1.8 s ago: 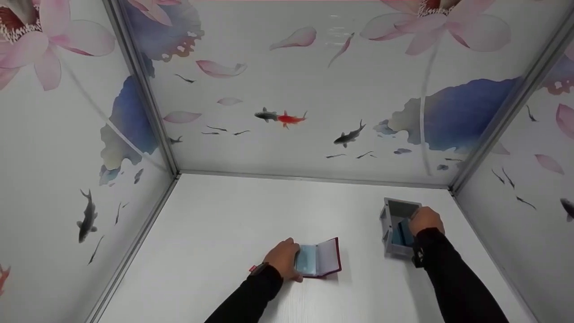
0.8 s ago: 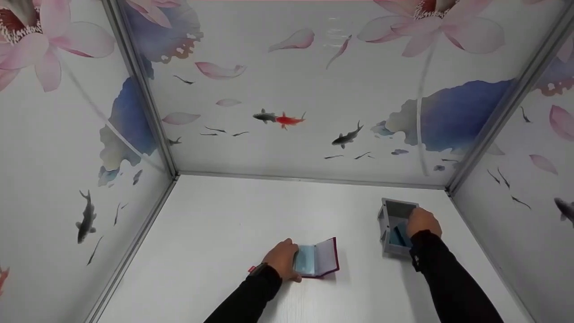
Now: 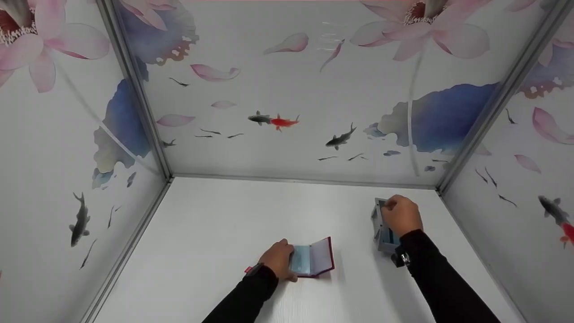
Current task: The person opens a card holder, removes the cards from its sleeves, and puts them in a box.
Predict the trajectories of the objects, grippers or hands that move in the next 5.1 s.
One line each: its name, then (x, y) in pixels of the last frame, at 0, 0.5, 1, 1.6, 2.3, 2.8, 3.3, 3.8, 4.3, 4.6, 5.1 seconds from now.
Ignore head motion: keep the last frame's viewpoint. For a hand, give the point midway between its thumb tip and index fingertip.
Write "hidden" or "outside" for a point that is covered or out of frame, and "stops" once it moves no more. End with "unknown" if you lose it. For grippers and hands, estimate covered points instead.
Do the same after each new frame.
right hand: (386, 209) (344, 219) (308, 252) (301, 260) (304, 248) (315, 249) (322, 253) (315, 254) stops

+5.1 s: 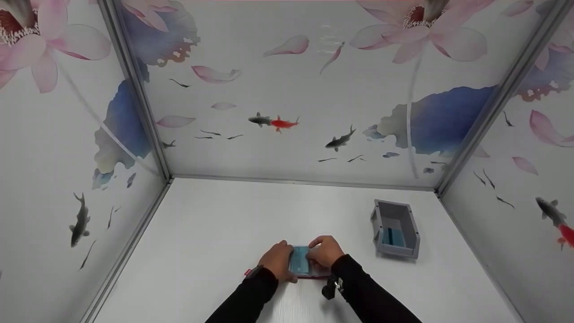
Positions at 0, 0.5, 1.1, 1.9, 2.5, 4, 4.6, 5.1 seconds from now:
teal card: (300, 260) (301, 259) (303, 260) (308, 259) (321, 254) (384, 228) (398, 226) (397, 226)
right hand: (312, 253) (314, 253) (315, 257) (318, 255) (331, 247) (392, 220) (410, 222) (412, 223)

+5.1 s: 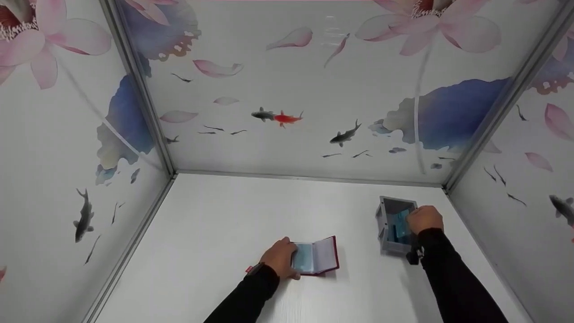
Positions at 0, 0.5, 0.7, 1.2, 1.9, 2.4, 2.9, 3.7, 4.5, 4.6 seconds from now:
teal card: (403, 223) (396, 227) (393, 228) (392, 230) (399, 236) stops

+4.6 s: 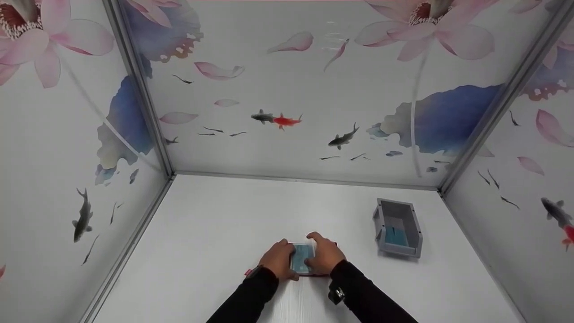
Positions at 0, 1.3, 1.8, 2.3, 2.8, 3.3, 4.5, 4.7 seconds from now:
teal card: (301, 257) (301, 257) (301, 257) (301, 258) (301, 259) (303, 258) (313, 257) (316, 256)
right hand: (310, 250) (321, 252) (318, 249) (316, 250) (314, 253) (315, 259) (323, 255) (326, 253)

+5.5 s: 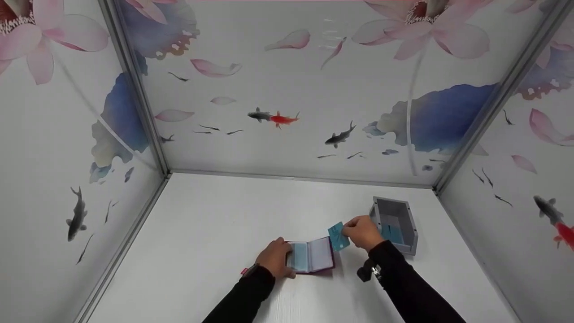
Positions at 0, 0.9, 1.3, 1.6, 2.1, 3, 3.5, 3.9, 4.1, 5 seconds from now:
teal card: (338, 237) (381, 219) (397, 220) (395, 226) (389, 230) (386, 232) (389, 233) stops
right hand: (347, 232) (394, 219) (405, 219) (405, 221) (399, 226) (400, 228) (385, 216) (349, 224) (332, 231) (303, 254)

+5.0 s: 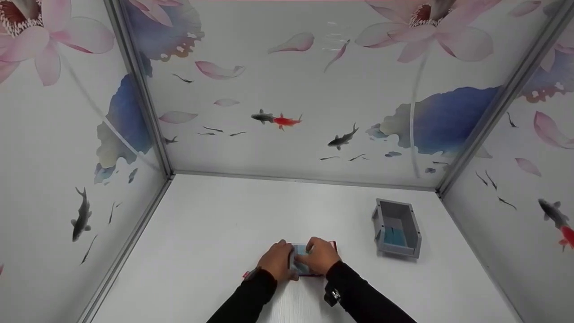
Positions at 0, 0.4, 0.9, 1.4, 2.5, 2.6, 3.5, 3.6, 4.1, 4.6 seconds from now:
teal card with black stripe: hidden hidden (301, 259) (301, 259) (301, 259) (301, 258) (304, 257) (305, 258) (310, 257) (316, 257)
right hand: (306, 256) (304, 257) (309, 248) (317, 254) (315, 253) (313, 253) (314, 256) (314, 257) (321, 254) (330, 254)

